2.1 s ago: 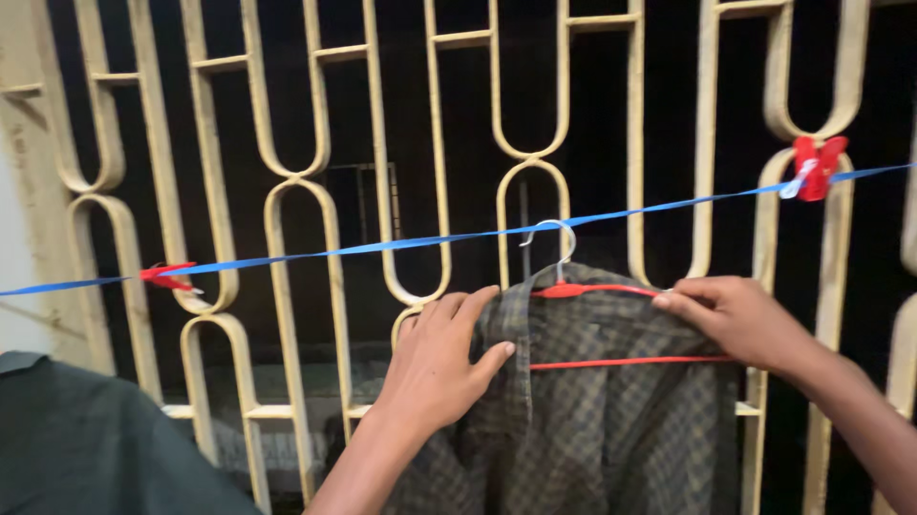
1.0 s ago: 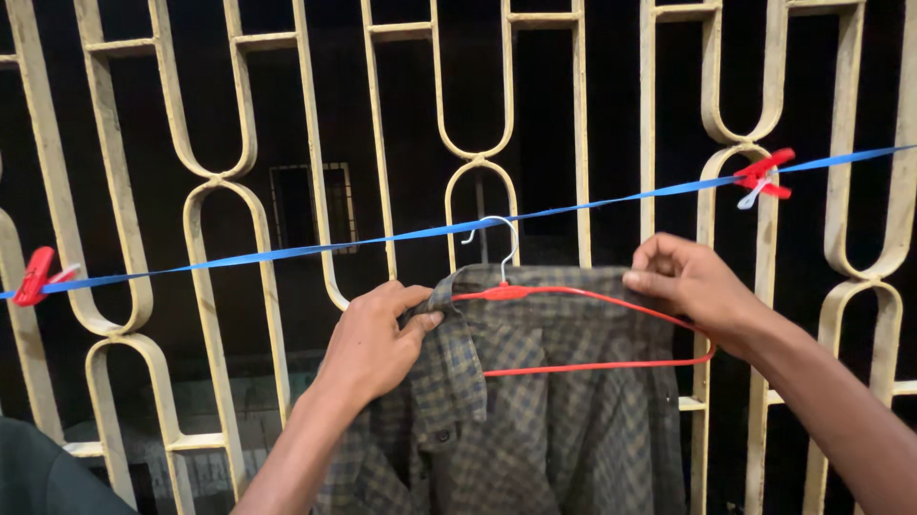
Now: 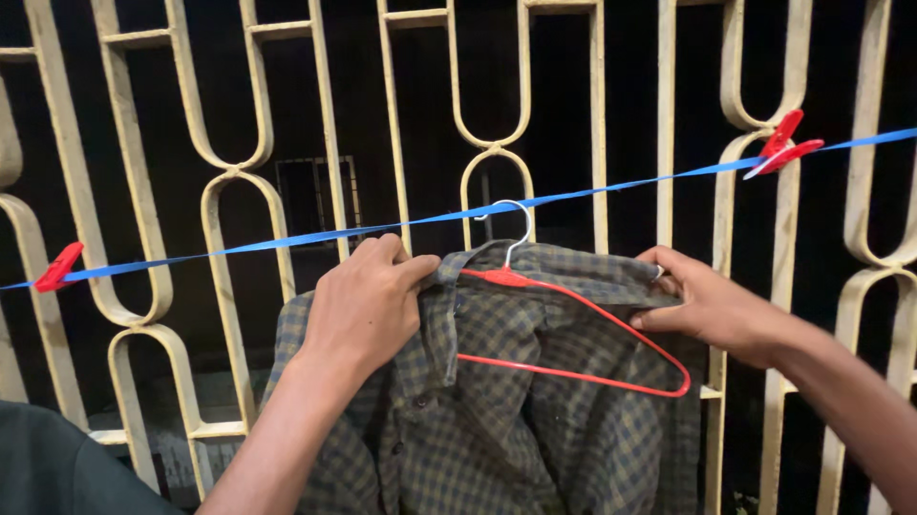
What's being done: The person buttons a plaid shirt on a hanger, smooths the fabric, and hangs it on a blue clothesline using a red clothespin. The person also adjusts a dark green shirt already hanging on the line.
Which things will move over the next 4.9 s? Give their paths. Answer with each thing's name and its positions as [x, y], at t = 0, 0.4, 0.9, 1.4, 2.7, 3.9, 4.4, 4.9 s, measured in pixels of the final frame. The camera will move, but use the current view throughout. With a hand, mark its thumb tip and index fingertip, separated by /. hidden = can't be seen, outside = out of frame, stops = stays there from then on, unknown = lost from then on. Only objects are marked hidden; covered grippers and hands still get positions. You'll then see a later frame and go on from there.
dark plaid shirt: [494, 393] [501, 400] [503, 399] [504, 400] [493, 400] [494, 427] [503, 433] [508, 415]
red plastic hanger: [502, 315] [499, 310] [495, 305] [494, 301] [519, 299] [493, 322] [495, 330] [490, 331]
left hand: [412, 279]/[430, 264] [398, 283]/[426, 255] [393, 272]/[423, 246] [395, 275]/[418, 250] [294, 280]/[304, 266] [348, 302]/[354, 290] [425, 304]/[418, 293] [387, 260]/[405, 272]
right hand: [623, 321]/[619, 280] [644, 295]/[654, 269] [653, 362]/[654, 344] [676, 342]/[659, 327] [692, 294]/[660, 281] [657, 329]/[641, 311] [640, 255]/[653, 298] [631, 242]/[627, 233]

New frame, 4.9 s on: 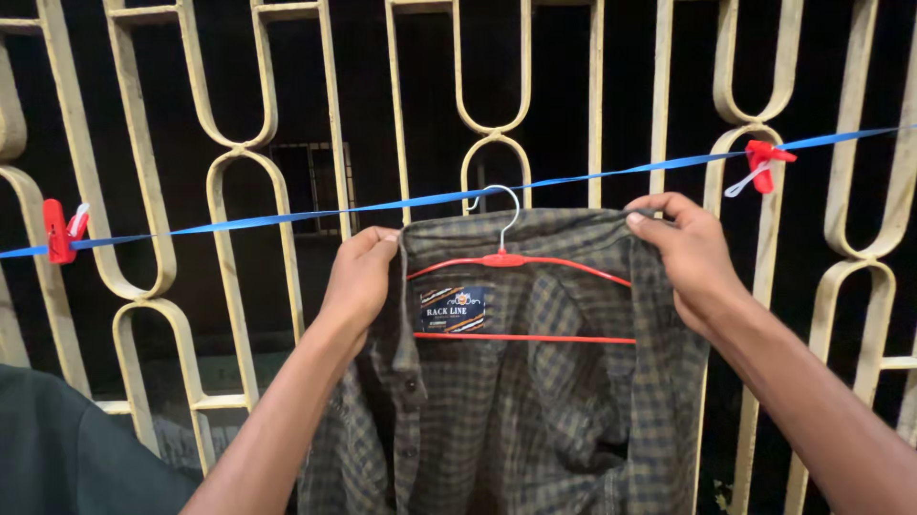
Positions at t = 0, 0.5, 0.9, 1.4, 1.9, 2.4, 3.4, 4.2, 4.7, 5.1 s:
dark plaid shirt: [509, 386] [504, 392] [504, 389] [504, 382] [509, 382] [498, 392] [498, 405] [528, 451] [544, 485] [520, 502]
left hand: [392, 237]/[410, 248] [404, 218]/[409, 233] [424, 246]/[423, 228] [411, 242]/[413, 219] [399, 256]/[405, 234] [392, 251]/[404, 261] [374, 328]/[359, 282] outside/[673, 491] outside outside
right hand: [632, 220]/[628, 211] [641, 215]/[622, 237] [622, 247]/[622, 273] [572, 235]/[568, 240] [595, 221]/[582, 211] [597, 243]/[579, 244] [605, 319]/[611, 278] [697, 412]/[683, 348] outside outside

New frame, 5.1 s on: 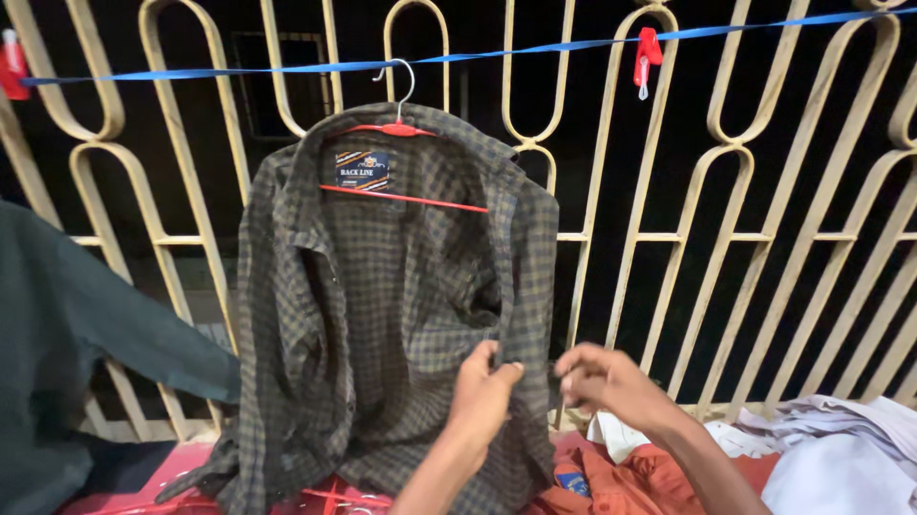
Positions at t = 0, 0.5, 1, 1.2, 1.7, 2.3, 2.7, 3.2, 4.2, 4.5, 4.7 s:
dark plaid shirt: [394, 315] [364, 328] [387, 319] [393, 314] [413, 319] [440, 296] [458, 287] [444, 294] [420, 293] [422, 290] [431, 283]
left hand: [516, 367]/[519, 360] [405, 435]/[394, 393] [370, 444]/[374, 415] [391, 452]/[386, 422] [358, 394]/[350, 382] [371, 370]/[365, 350] [397, 381]/[384, 363] [391, 357]/[379, 345] [365, 318]/[355, 302] [364, 291]/[356, 272] [379, 288]/[377, 274]
right hand: [566, 384]/[556, 376] [507, 359]/[504, 355] [638, 273]/[639, 269] [625, 282]/[628, 277] [552, 325]/[564, 308] [493, 364]/[506, 351] [487, 378]/[505, 368] [473, 362]/[496, 357] [456, 326]/[484, 318] [478, 305]/[495, 299] [480, 305]/[487, 303]

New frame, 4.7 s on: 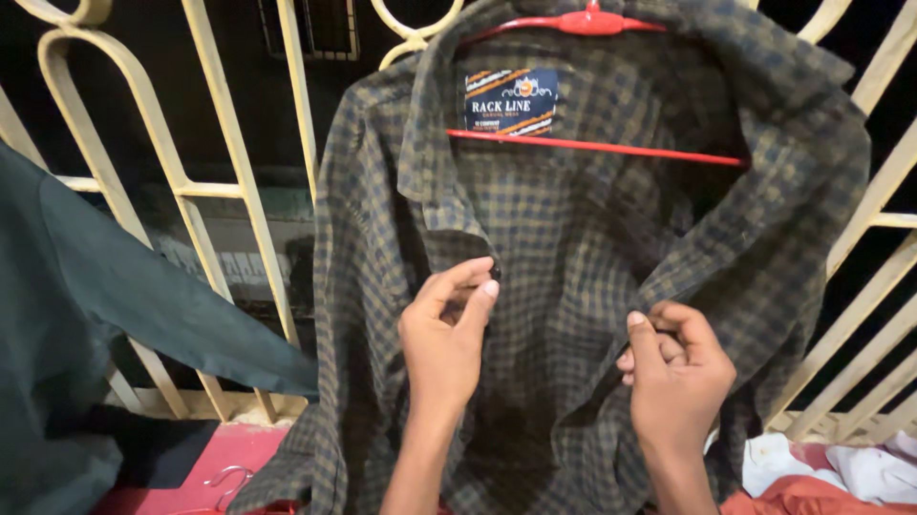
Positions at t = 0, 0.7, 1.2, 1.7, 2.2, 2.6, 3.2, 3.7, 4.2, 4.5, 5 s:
dark plaid shirt: [566, 279] [565, 287] [549, 294] [543, 294] [544, 296] [548, 291] [551, 303] [553, 315] [571, 317] [574, 301] [547, 308]
left hand: [491, 286]/[486, 262] [530, 286]/[524, 282] [548, 292]/[543, 286] [537, 290]/[534, 285] [531, 294]/[535, 280] [538, 288]/[538, 281] [539, 292]/[536, 290] [545, 289]/[546, 295] [567, 289]/[568, 289] [562, 317]/[559, 312] [493, 432]/[480, 405]
right hand: [637, 316]/[646, 313] [601, 314]/[601, 326] [572, 302]/[575, 302] [557, 299]/[562, 301] [559, 302]/[563, 299] [557, 298]/[561, 295] [563, 302]/[570, 299] [569, 298]/[568, 291] [582, 302]/[590, 289] [569, 339]/[577, 308] [542, 437]/[554, 412]

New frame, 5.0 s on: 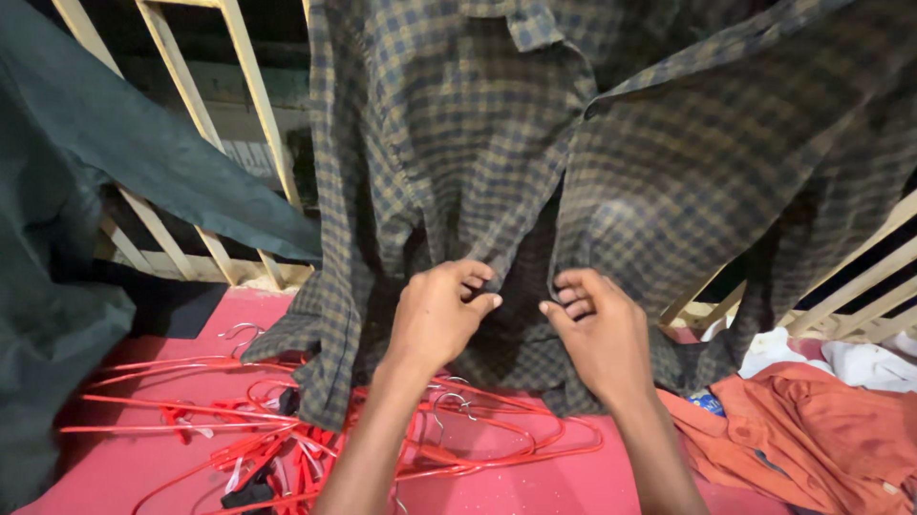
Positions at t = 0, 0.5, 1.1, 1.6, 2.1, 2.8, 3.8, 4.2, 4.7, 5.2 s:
dark plaid shirt: [566, 172] [567, 178] [573, 184] [590, 198] [587, 226] [550, 259] [561, 292] [579, 321] [581, 332] [575, 303]
left hand: [495, 299]/[484, 273] [460, 327]/[452, 305] [478, 318]/[475, 303] outside outside/[464, 440] outside/[496, 490] outside outside outside outside
right hand: [546, 307]/[561, 284] [575, 391]/[595, 370] [651, 390]/[665, 393] outside/[609, 481] outside outside/[684, 496] outside outside outside outside

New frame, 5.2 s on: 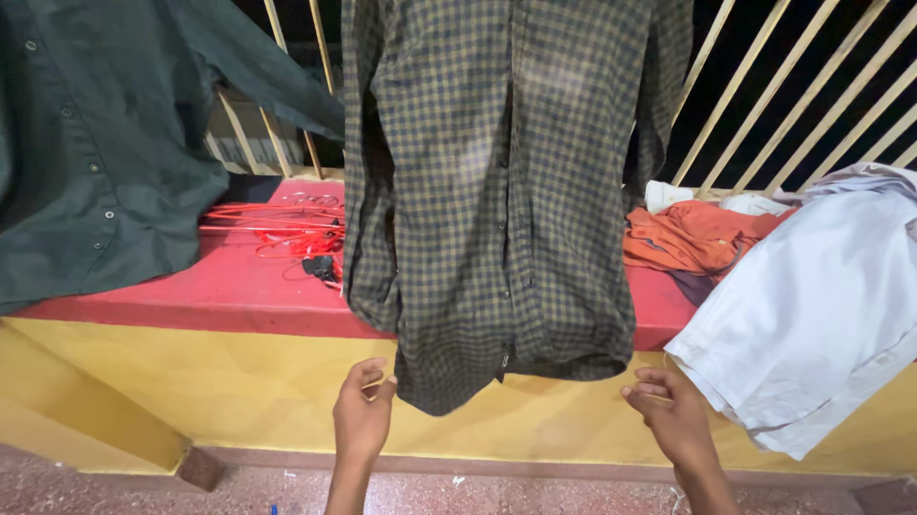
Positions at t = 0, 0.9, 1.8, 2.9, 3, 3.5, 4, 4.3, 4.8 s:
dark plaid shirt: [509, 164] [492, 174] [487, 171] [512, 173] [513, 172] [515, 170] [516, 176] [495, 182] [480, 190]
left hand: [392, 379]/[379, 362] [490, 367]/[484, 370] [481, 349]/[479, 349] [518, 345]/[512, 341] [520, 348]/[514, 341] [523, 341]/[519, 340] [529, 348]/[524, 349] [509, 360]/[506, 352] [408, 314]/[380, 278]
right hand: [628, 391]/[639, 377] [529, 333]/[535, 315] [555, 321]/[559, 314] [544, 353]/[536, 344] [541, 355]/[536, 347] [537, 355]/[540, 353] [545, 349]/[537, 351] [540, 358]/[534, 361] [563, 319]/[586, 298]

